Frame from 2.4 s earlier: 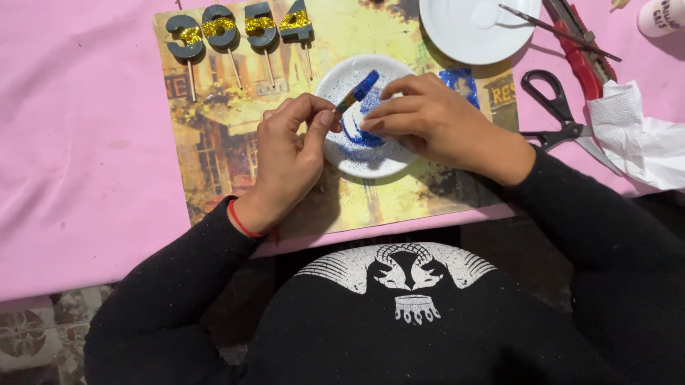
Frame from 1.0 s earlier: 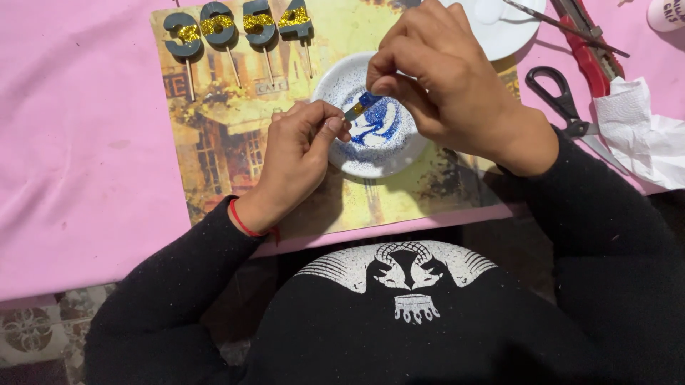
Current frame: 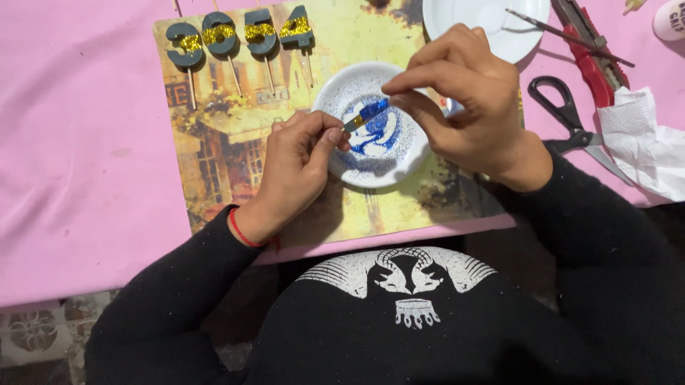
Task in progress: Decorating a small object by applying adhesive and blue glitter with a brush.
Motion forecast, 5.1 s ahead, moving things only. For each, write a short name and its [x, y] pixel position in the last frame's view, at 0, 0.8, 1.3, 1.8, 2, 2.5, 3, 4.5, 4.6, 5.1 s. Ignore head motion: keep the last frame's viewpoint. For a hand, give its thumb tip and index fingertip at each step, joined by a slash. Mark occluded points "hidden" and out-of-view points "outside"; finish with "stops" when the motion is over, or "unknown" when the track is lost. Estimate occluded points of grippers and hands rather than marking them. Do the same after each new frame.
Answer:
left hand: [338, 130]/[346, 145] [337, 123]/[343, 132] [338, 124]/[344, 132] [336, 123]/[344, 131] [335, 120]/[341, 128] [336, 120]/[342, 129] [337, 120]/[341, 130] [340, 126]/[346, 138] stops
right hand: [384, 97]/[389, 85] [410, 141]/[367, 96] [426, 132]/[385, 87] [430, 132]/[396, 85] [401, 141]/[387, 103] [400, 154]/[370, 106] [399, 177]/[370, 124] [447, 173]/[387, 95] [438, 182]/[374, 106] [428, 187]/[375, 106]

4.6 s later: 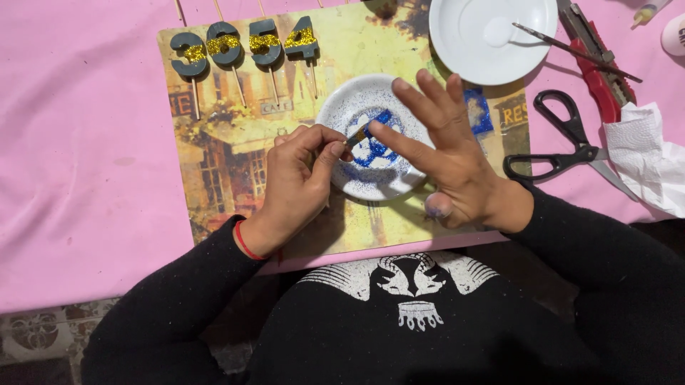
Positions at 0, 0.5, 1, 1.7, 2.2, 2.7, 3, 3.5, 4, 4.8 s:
left hand: [341, 142]/[347, 154] [341, 142]/[347, 154] [344, 145]/[352, 157] [348, 147]/[356, 160] [348, 146]/[355, 160] [350, 153]/[359, 167] [350, 154]/[359, 168] [352, 155]/[359, 171] [347, 149]/[352, 161] [342, 145]/[346, 151]
right hand: [440, 206]/[376, 124] [430, 209]/[377, 125] [442, 216]/[398, 119] [423, 225]/[374, 127] [440, 214]/[391, 117] [409, 214]/[372, 114] [415, 216]/[380, 114] [437, 199]/[381, 110] [441, 157]/[421, 99] [428, 198]/[386, 134]

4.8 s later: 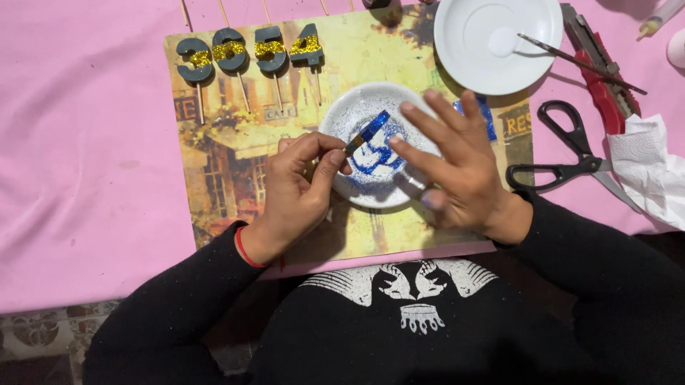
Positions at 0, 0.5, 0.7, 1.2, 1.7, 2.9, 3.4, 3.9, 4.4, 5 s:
number candle with blue and gold glitter: [367, 133] [372, 138] [371, 139] [373, 140] [373, 142] [377, 162] [377, 160] [375, 157] [366, 144] [363, 141]
left hand: [343, 153]/[347, 158] [344, 154]/[348, 165] [344, 155]/[348, 166] [345, 157]/[349, 167] [346, 158]/[350, 166] [334, 160]/[346, 157] [338, 162]/[348, 158] [329, 159]/[341, 157] [324, 155]/[335, 149] [330, 150]/[333, 151]
right hand: [428, 207]/[387, 142] [442, 223]/[388, 139] [444, 223]/[389, 135] [456, 212]/[409, 119] [460, 210]/[403, 121] [520, 224]/[419, 147] [486, 250]/[404, 157] [419, 153]/[418, 111] [383, 229]/[362, 161] [416, 220]/[386, 146]

